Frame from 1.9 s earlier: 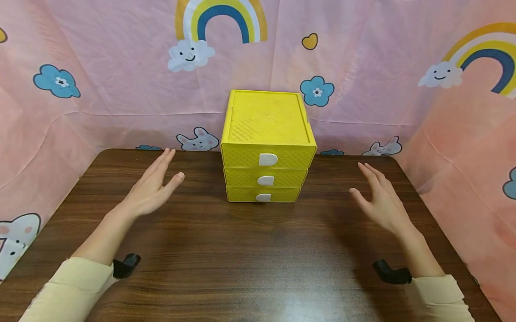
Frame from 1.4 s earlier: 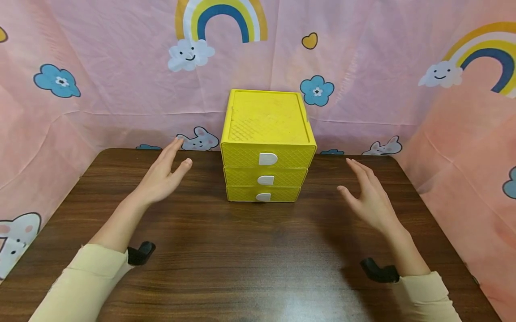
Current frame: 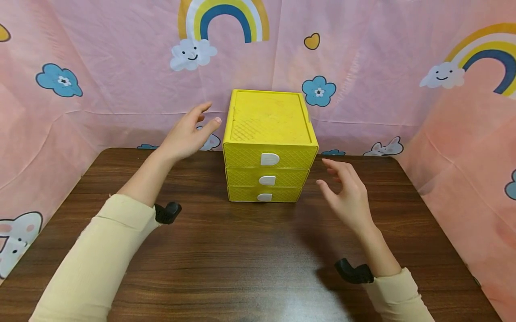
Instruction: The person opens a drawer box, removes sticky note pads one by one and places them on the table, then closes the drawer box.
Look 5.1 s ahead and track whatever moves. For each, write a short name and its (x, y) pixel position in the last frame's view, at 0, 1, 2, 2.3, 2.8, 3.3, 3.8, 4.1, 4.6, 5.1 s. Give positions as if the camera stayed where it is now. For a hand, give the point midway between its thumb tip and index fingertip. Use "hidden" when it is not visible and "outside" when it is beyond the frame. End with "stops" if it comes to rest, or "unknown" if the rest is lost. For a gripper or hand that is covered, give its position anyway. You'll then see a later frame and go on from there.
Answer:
yellow plastic drawer with white handle: (269, 157) (269, 157) (269, 157) (269, 157) (270, 157) (269, 158) (269, 158) (269, 159) (269, 163) (269, 169)
left hand: (208, 111) (216, 107) (222, 112) stops
right hand: (313, 171) (285, 169) (270, 163) (270, 161) (268, 159) (268, 158) (268, 159) (268, 161) (268, 166) (269, 171)

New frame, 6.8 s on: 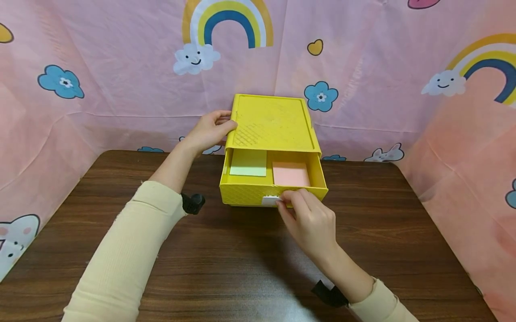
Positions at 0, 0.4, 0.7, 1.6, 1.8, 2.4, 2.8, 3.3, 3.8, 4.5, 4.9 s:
yellow plastic drawer with white handle: (272, 195) (272, 201) (272, 206) (272, 219) (272, 221) (273, 231) (273, 237) (272, 243) stops
light green sticky note pad: (248, 162) (249, 166) (248, 170) (248, 180) (248, 180) (247, 186) (247, 190) (247, 195) stops
right hand: (273, 199) (273, 205) (273, 212) (275, 227) (276, 229) (274, 238) (275, 247) (275, 253) (275, 253) (278, 259) (282, 252)

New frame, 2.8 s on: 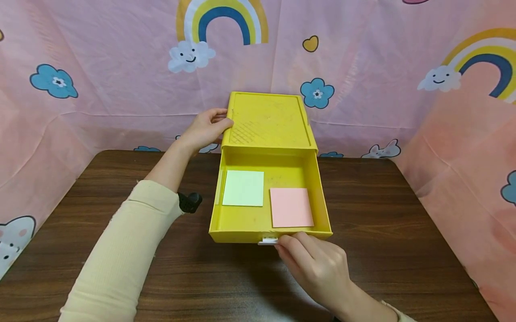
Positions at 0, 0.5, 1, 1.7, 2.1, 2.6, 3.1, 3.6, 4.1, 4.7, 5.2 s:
right hand: (271, 245) (271, 251) (271, 250) (274, 256) (278, 250) (285, 239) (280, 231) (268, 218) (250, 202) (237, 186) (231, 188)

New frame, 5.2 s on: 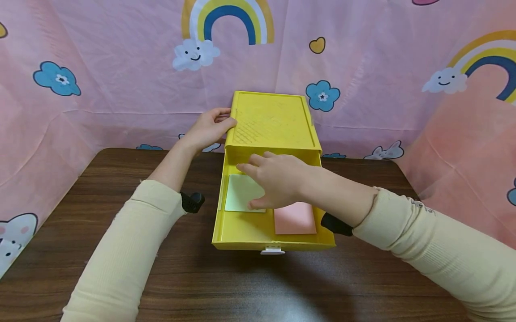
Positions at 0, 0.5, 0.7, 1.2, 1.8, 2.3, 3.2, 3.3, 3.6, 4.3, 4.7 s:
light green sticky note pad: (246, 193) (246, 193) (246, 193) (246, 193) (247, 195) (249, 193) (256, 186) (260, 184) (271, 183) (302, 170) (318, 166)
right hand: (236, 188) (236, 191) (235, 192) (237, 195) (238, 196) (241, 193) (249, 188) (253, 186) (261, 187) (294, 176) (311, 172)

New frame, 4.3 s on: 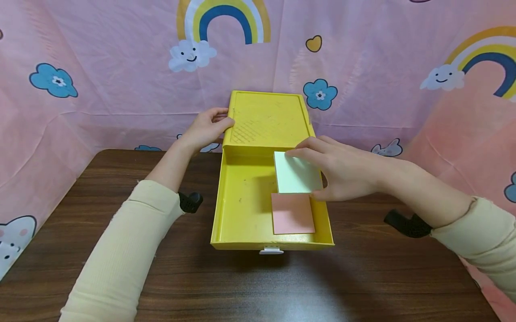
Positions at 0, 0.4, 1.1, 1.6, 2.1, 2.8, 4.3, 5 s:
light green sticky note pad: (298, 172) (314, 167) (339, 166) (346, 166) (340, 177) (332, 197) hidden hidden
right hand: (291, 177) (307, 173) (331, 169) (340, 172) (333, 181) (323, 198) (309, 210) (308, 208)

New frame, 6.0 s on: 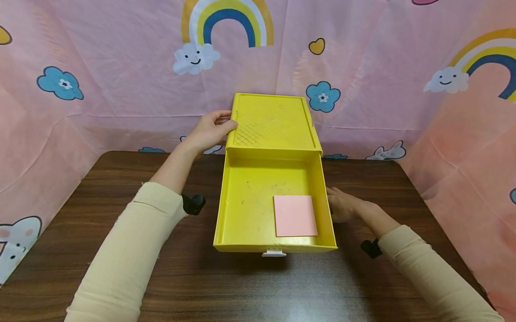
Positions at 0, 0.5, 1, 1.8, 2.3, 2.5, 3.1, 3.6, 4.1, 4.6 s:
right hand: (309, 211) (310, 211) (311, 198) (326, 178) (327, 173) (326, 173) (313, 176) (288, 188) (266, 196) (259, 208)

